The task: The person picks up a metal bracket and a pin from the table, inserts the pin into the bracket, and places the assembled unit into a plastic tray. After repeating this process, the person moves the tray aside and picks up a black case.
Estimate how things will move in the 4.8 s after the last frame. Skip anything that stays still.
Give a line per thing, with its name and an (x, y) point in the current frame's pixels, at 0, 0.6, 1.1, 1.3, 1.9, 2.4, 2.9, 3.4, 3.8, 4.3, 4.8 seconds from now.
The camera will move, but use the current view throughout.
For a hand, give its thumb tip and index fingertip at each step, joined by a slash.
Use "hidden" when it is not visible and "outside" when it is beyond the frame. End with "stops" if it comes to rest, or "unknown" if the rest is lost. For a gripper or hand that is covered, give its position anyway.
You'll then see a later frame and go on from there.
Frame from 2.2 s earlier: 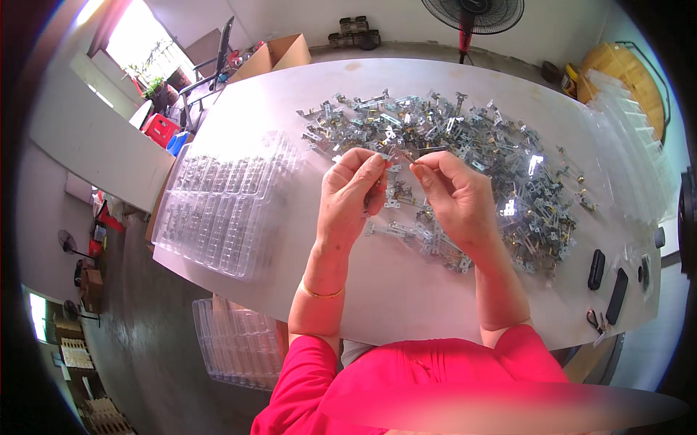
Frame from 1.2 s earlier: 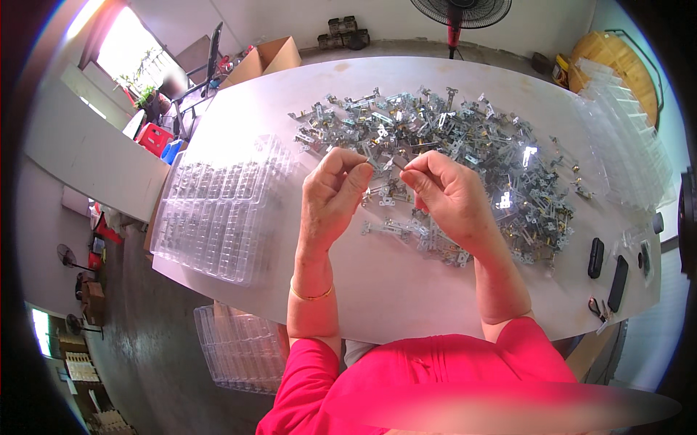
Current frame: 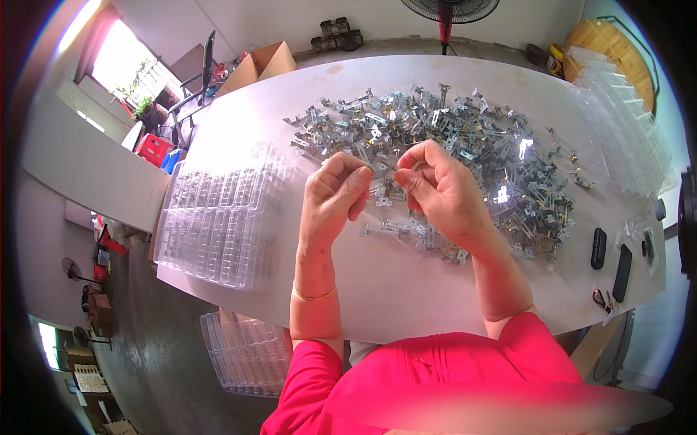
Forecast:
silver metal bracket: (376, 171) (382, 192) (383, 178) (381, 179) (373, 176) (355, 163) (354, 147) (379, 164) (385, 166) (395, 169) (368, 168)
thin metal pin: (391, 169) (388, 189) (389, 179) (386, 184) (389, 171) (401, 154) hidden hidden hidden hidden hidden
left hand: (365, 167)/(366, 176) (373, 192)/(372, 196) (376, 178)/(377, 188) (376, 174)/(375, 187) (345, 154)/(374, 159) (370, 173)/(367, 135) (346, 152)/(360, 151) (380, 173)/(378, 166) (384, 175)/(380, 156) (383, 183)/(387, 157) (358, 179)/(359, 161)
right hand: (398, 172)/(404, 173) (398, 175)/(389, 182) (398, 177)/(400, 179) (391, 197)/(395, 192) (399, 178)/(401, 178) (425, 151)/(421, 155) (401, 166)/(401, 169) (401, 172)/(401, 168) (399, 173)/(402, 157) (399, 175)/(402, 157) (402, 173)/(412, 149)

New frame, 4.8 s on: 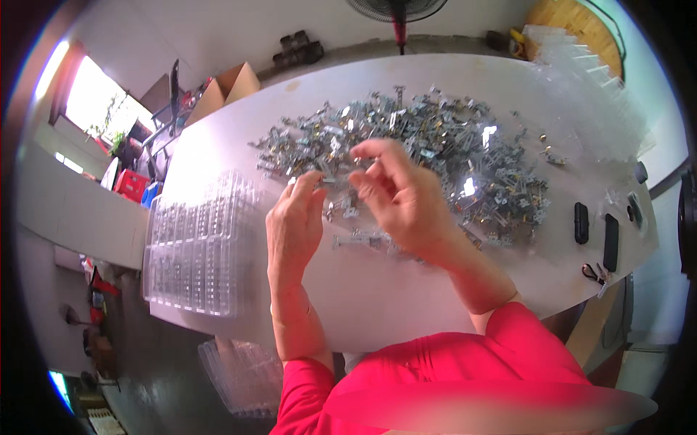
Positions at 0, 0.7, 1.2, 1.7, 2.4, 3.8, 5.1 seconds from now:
silver metal bracket: (326, 181) (323, 235) (325, 234) (320, 236) (315, 246) stops
left hand: (321, 192)/(320, 174) (322, 239)/(320, 230) (322, 240)/(319, 221) (322, 244)/(308, 219) (320, 241)/(305, 220) (389, 313)/(375, 284) (365, 312)/(364, 289)
right hand: (358, 181)/(365, 156) (397, 182)/(401, 147) (409, 178)/(413, 140) (402, 186)/(405, 142) (408, 187)/(412, 143) (503, 320)/(479, 304) (562, 237)/(586, 217)

